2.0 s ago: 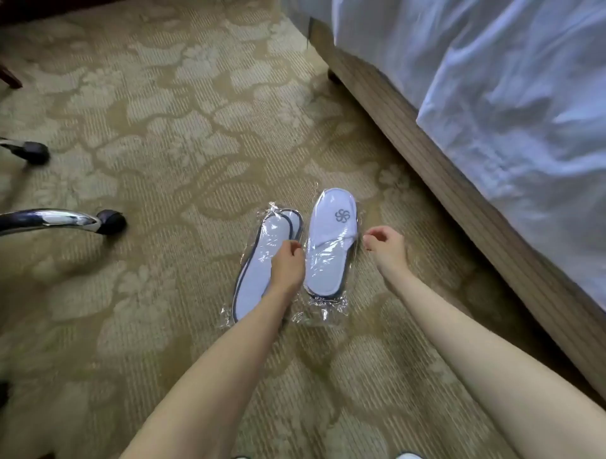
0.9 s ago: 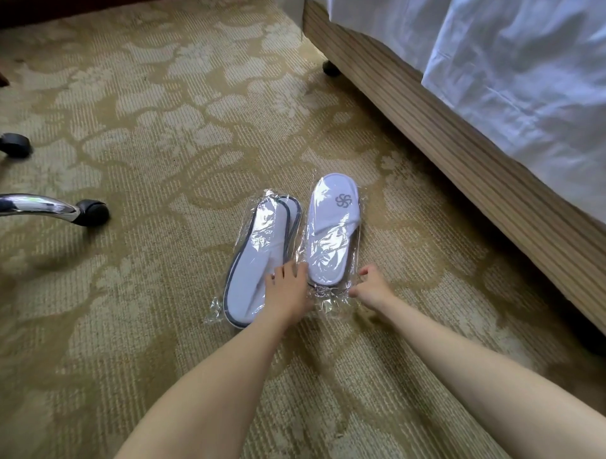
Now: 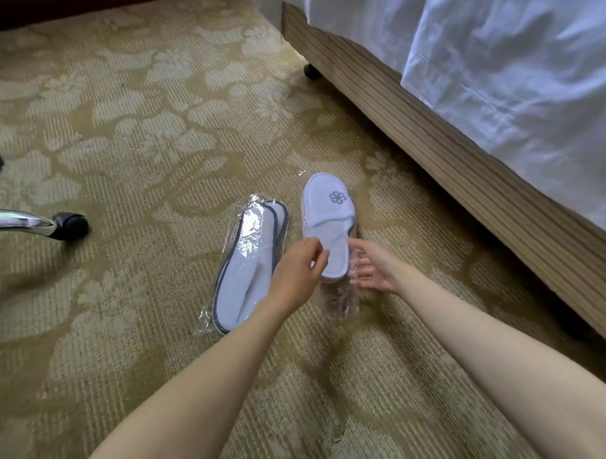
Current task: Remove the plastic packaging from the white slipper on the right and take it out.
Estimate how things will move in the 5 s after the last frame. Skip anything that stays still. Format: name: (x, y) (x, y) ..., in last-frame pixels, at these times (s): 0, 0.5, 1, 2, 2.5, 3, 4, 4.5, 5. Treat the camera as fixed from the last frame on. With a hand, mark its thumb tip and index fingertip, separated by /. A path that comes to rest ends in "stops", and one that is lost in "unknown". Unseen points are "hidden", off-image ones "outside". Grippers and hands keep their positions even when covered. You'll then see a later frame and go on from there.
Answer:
white slipper with flower logo: (329, 225) (331, 222) (306, 204) (229, 225) (249, 217) (267, 223) (299, 223) (302, 223) (293, 208)
clear plastic wrapper: (330, 240) (335, 236) (310, 217) (235, 228) (254, 219) (267, 224) (291, 224) (281, 223) (272, 203)
left hand: (327, 250)/(317, 261) (323, 241)/(313, 255) (284, 221)/(289, 227) (240, 229)/(240, 232) (257, 221)/(260, 218) (229, 223)/(244, 225) (265, 253)/(271, 249) (244, 247)/(245, 243) (279, 242)/(285, 232)
right hand: (343, 241)/(345, 256) (342, 237)/(334, 240) (334, 227)/(329, 232) (330, 244)/(318, 247) (323, 249)/(314, 247) (330, 233)/(324, 230) (363, 240)/(353, 235) (371, 233)/(359, 230) (362, 227)/(350, 222)

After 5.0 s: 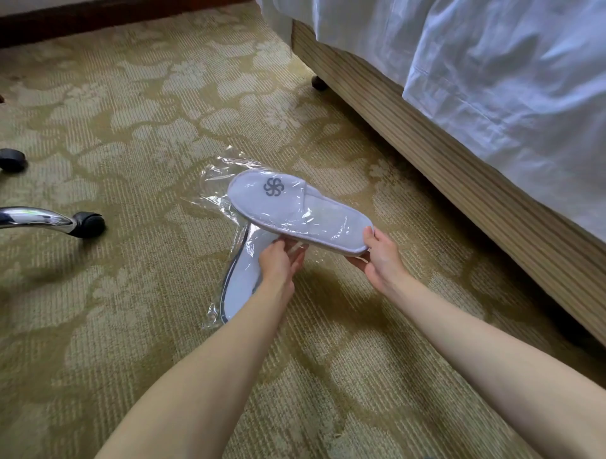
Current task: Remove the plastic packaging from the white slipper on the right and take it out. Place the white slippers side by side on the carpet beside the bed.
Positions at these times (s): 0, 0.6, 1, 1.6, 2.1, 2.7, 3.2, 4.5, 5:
white slipper with flower logo: (299, 211) (302, 213) (312, 238) (353, 240) (316, 229) (332, 226) (332, 201) (261, 218) (271, 215)
white slipper with flower logo: hidden hidden hidden hidden hidden (327, 247) (313, 215) hidden (274, 167)
clear plastic wrapper: (279, 206) (265, 198) (267, 230) (246, 231) (220, 239) (199, 243) (198, 255) (174, 272) (174, 283)
left hand: (285, 243)/(291, 233) (260, 225)/(273, 226) (250, 233)/(254, 233) (232, 244)/(235, 243) (269, 222)/(279, 227) (232, 243)/(233, 239) (239, 246)/(239, 237) (192, 277)/(176, 253) (277, 226)/(255, 227)
right hand: (365, 230)/(353, 225) (358, 237)/(355, 224) (377, 243)/(368, 229) (420, 262)/(412, 253) (391, 236)/(381, 228) (400, 247)/(393, 240) (387, 244)/(385, 239) (284, 268)/(282, 244) (309, 279)/(299, 254)

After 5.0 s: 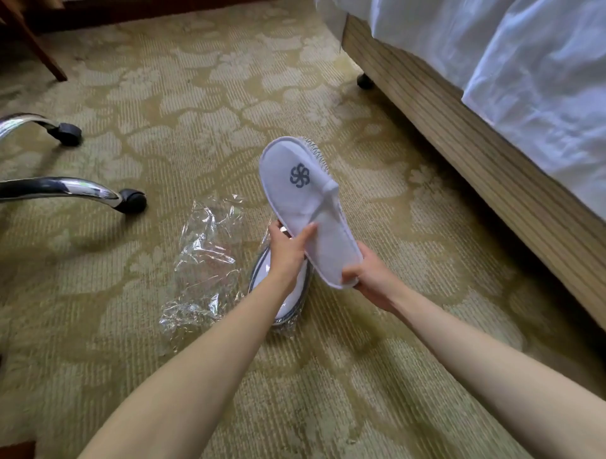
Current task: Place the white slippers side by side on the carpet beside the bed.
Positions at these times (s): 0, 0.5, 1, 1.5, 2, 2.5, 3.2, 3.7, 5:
white slipper with flower logo: (311, 210) (362, 238) (359, 260) (352, 287) (369, 301) (370, 301) (366, 304) (389, 299) outside
white slipper with flower logo: (319, 163) (397, 214) (425, 218) (419, 292) (415, 291) (413, 291) (409, 292) (414, 280) outside
left hand: (315, 222)/(291, 221) (353, 244)/(341, 237) (355, 257)/(334, 251) (347, 284)/(331, 283) (354, 304)/(345, 316) (356, 279)/(353, 277) (375, 279)/(383, 267) (385, 269)/(389, 264) outside/(605, 429)
right hand: (343, 279)/(333, 253) (396, 227)/(361, 233) (423, 248)/(433, 231) (407, 288)/(420, 266) (422, 297)/(432, 293) (430, 287)/(435, 282) (415, 283)/(411, 280) (423, 273)/(415, 270) outside

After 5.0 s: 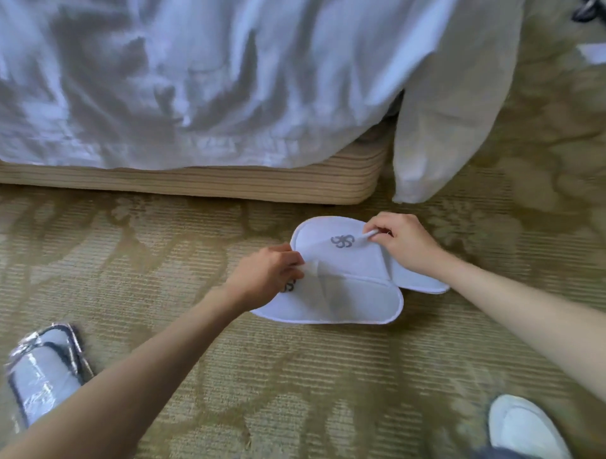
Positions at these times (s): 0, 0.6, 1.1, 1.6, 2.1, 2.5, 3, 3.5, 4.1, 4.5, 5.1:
white slipper with flower logo: (325, 297) (426, 279) (454, 244) (479, 195) (466, 142) (461, 129) stops
white slipper with flower logo: (367, 254) (470, 235) (524, 207) (536, 190) (546, 180) (525, 194) (504, 186) (464, 163) (455, 155) (453, 153) (460, 156)
left hand: (301, 266)/(302, 262) (408, 249)/(407, 251) (427, 232)/(427, 241) (462, 203)/(467, 206) (477, 153)/(466, 157) (477, 140)/(458, 142) (466, 137)/(475, 137) (422, 128)/(434, 126) (408, 146)/(415, 146) (411, 153)/(422, 153) (439, 178)/(453, 177)
right hand: (374, 234)/(364, 235) (479, 213)/(467, 214) (547, 187)/(532, 182) (564, 172)/(552, 166) (566, 164)/(567, 161) (546, 186)/(550, 183) (520, 183)/(524, 183) (475, 162)/(474, 163) (463, 158)/(462, 160) (462, 158)/(458, 164) (495, 163)/(489, 165)

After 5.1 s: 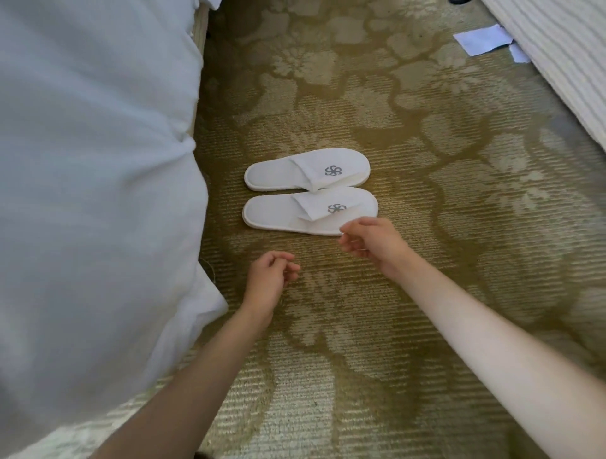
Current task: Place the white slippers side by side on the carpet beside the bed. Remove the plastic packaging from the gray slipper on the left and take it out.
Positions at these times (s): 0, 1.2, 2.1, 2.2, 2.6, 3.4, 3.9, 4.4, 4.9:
left hand: (280, 259)/(295, 258) outside outside outside outside outside outside outside outside
right hand: (343, 230)/(339, 232) (161, 399)/(154, 402) outside outside outside outside outside outside outside

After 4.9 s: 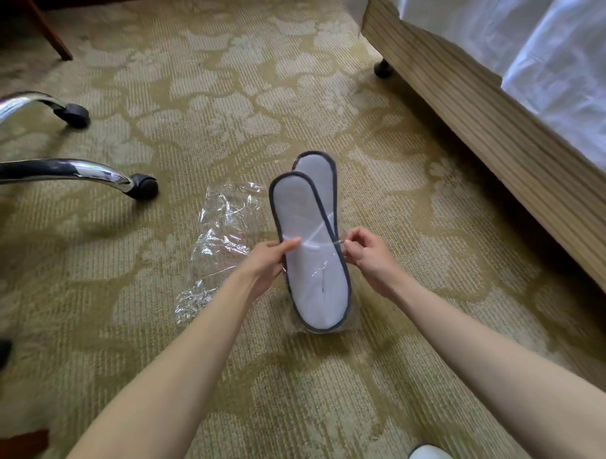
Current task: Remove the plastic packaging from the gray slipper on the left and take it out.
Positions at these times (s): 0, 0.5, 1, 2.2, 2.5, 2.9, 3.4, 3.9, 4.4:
gray-trimmed slippers in plastic bag: (311, 244) (286, 206) (264, 228) (270, 197) (262, 173) (259, 186) (253, 189) (253, 200) (256, 211)
left hand: (305, 241)/(293, 245) (279, 211)/(266, 198) (263, 227)/(252, 212) (246, 197)/(203, 182) (235, 194)/(226, 210) (212, 194)/(249, 188) (211, 193)/(256, 180) (209, 199)/(232, 191) (204, 211)/(225, 210)
right hand: (343, 244)/(343, 245) (318, 218)/(319, 216) (335, 152)/(319, 146) (327, 183)/(327, 188) (325, 195)/(324, 186) (321, 206)/(322, 176) (313, 202)/(308, 205) (311, 226)/(310, 218) (310, 235)/(306, 220)

